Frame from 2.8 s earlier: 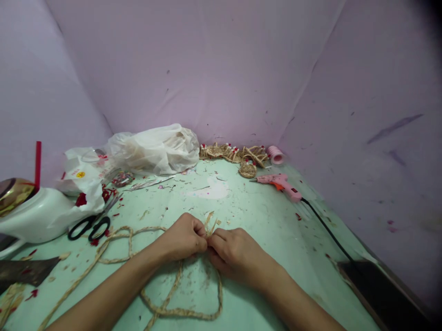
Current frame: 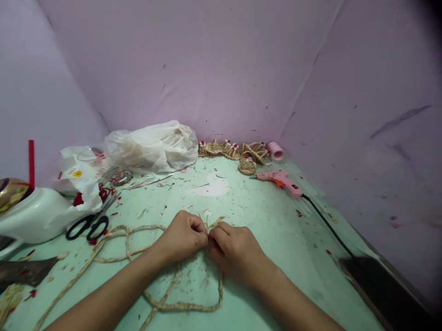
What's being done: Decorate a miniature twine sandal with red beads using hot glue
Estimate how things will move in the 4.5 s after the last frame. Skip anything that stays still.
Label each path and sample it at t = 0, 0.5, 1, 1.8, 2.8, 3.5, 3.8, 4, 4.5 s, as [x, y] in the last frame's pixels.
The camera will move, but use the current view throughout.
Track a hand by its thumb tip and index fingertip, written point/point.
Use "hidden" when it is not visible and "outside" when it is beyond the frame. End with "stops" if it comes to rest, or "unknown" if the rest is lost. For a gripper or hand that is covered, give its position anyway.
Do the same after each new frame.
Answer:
long braided straw twine: [173, 306] [171, 304] [171, 305] [171, 302] [170, 300] [170, 300] [171, 297] [168, 299] [178, 244]
left hand: [200, 241]/[201, 244] [200, 235]/[199, 237] [203, 232]/[203, 235] [203, 230]/[202, 231] [205, 230]/[204, 233] [203, 232]/[205, 233] [208, 226]/[205, 231] [211, 222]/[214, 225] [176, 251]/[176, 260]
right hand: [216, 242]/[212, 245] [217, 238]/[206, 233] [218, 232]/[215, 235] [212, 227]/[214, 224] [221, 231]/[211, 230] [210, 236]/[215, 229] [224, 216]/[228, 219] [214, 228]/[217, 235] [272, 187]/[274, 183]

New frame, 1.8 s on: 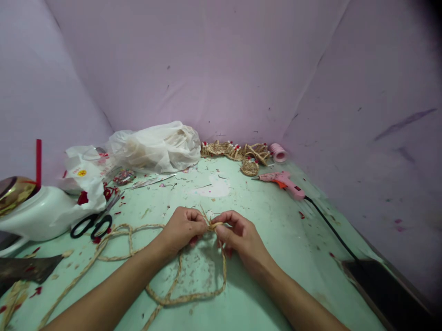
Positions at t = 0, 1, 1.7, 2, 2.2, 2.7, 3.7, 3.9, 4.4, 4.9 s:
long braided straw twine: [174, 301] [173, 299] [173, 299] [174, 296] [172, 298] [181, 244] [202, 213] [208, 206] [162, 237] [209, 233]
left hand: [206, 230]/[205, 231] [208, 231]/[207, 233] [206, 232]/[208, 233] [211, 226]/[208, 231] [214, 222]/[217, 226] [180, 251]/[179, 259] [207, 195]/[210, 207] [216, 211]/[221, 212] [213, 242]/[231, 224] [221, 219]/[224, 227]
right hand: [215, 227]/[216, 224] [223, 232]/[213, 231] [213, 236]/[218, 229] [227, 217]/[231, 220] [217, 228]/[219, 235] [275, 189]/[277, 184] [226, 216]/[225, 216] [226, 215]/[228, 216] [231, 207]/[229, 218] [224, 234]/[223, 227]

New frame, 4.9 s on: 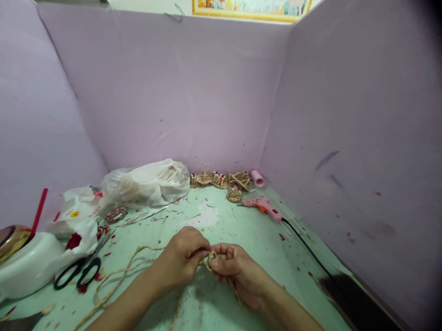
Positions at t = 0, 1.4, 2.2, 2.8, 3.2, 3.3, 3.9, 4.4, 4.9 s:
long braided straw twine: [197, 265] [183, 294] [185, 295] [185, 295] [193, 291] [195, 288] [205, 234] [203, 230] [201, 229]
left hand: [207, 250]/[211, 257] [197, 259]/[207, 267] [202, 261]/[210, 261] [198, 250]/[204, 252] [205, 255]/[209, 251] [203, 260]/[210, 248] [205, 266]/[211, 260] [202, 255]/[210, 242] [201, 255]/[207, 242]
right hand: [208, 263]/[209, 257] [210, 259]/[214, 265] [214, 260]/[208, 259] [206, 252]/[212, 267] [218, 220]/[218, 228] [216, 212]/[217, 219] [199, 200]/[203, 203] stops

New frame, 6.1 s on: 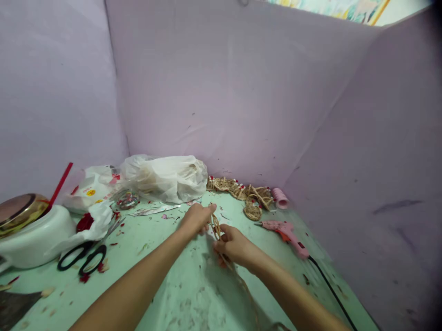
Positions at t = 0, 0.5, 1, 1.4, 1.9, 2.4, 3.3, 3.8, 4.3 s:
long braided straw twine: [235, 271] [218, 285] [215, 280] [243, 193] stops
thin loose husk strip: [215, 228] [200, 225] [197, 225] [201, 224] [197, 228] [204, 246] [223, 246] [211, 245] [214, 240]
left hand: [214, 207]/[211, 219] [208, 215]/[206, 217] [207, 215]/[205, 218] [207, 216]/[206, 222] [208, 221]/[205, 225] [203, 232]/[205, 234] [211, 212]/[206, 219] [210, 206]/[208, 210] [211, 205]/[210, 206]
right hand: [215, 245]/[211, 235] outside [271, 330]/outside [266, 177]/[253, 171] [224, 210]/[221, 205] [216, 219]/[215, 221] [217, 219]/[216, 222] [218, 221]/[216, 223] [215, 225]/[213, 226]

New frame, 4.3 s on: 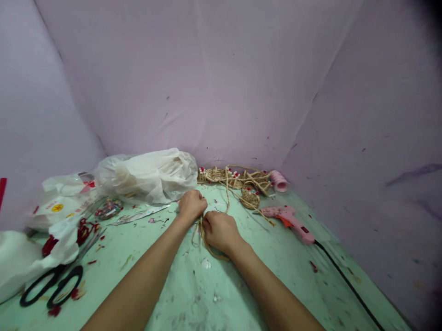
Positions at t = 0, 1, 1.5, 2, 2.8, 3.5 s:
thin loose husk strip: [206, 243] [200, 246] [198, 256] stops
white plastic bag: [151, 176] [151, 176] [151, 176] [143, 185] [146, 185] [163, 191]
left hand: [204, 201]/[203, 202] [202, 206]/[200, 214] [157, 172]/[152, 146] [124, 238]/[129, 234] [61, 182]/[76, 193] [136, 205]/[142, 206]
right hand: [208, 223]/[207, 224] [212, 227]/[211, 230] [219, 211]/[215, 210] [180, 191]/[176, 192] [188, 187]/[185, 184] [139, 211]/[139, 216]

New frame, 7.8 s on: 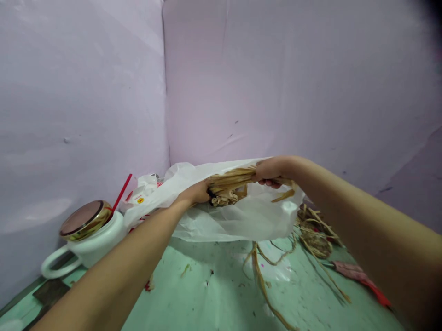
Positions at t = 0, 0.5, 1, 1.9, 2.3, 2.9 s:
white plastic bag: [221, 207] [218, 205] [215, 203] [208, 190] [208, 189] [224, 206]
bundle of dried husk strips: [238, 177] [265, 189] [362, 299] [390, 312] [362, 307] outside
right hand: [252, 181]/[255, 180] [287, 212]/[312, 223] outside outside outside outside

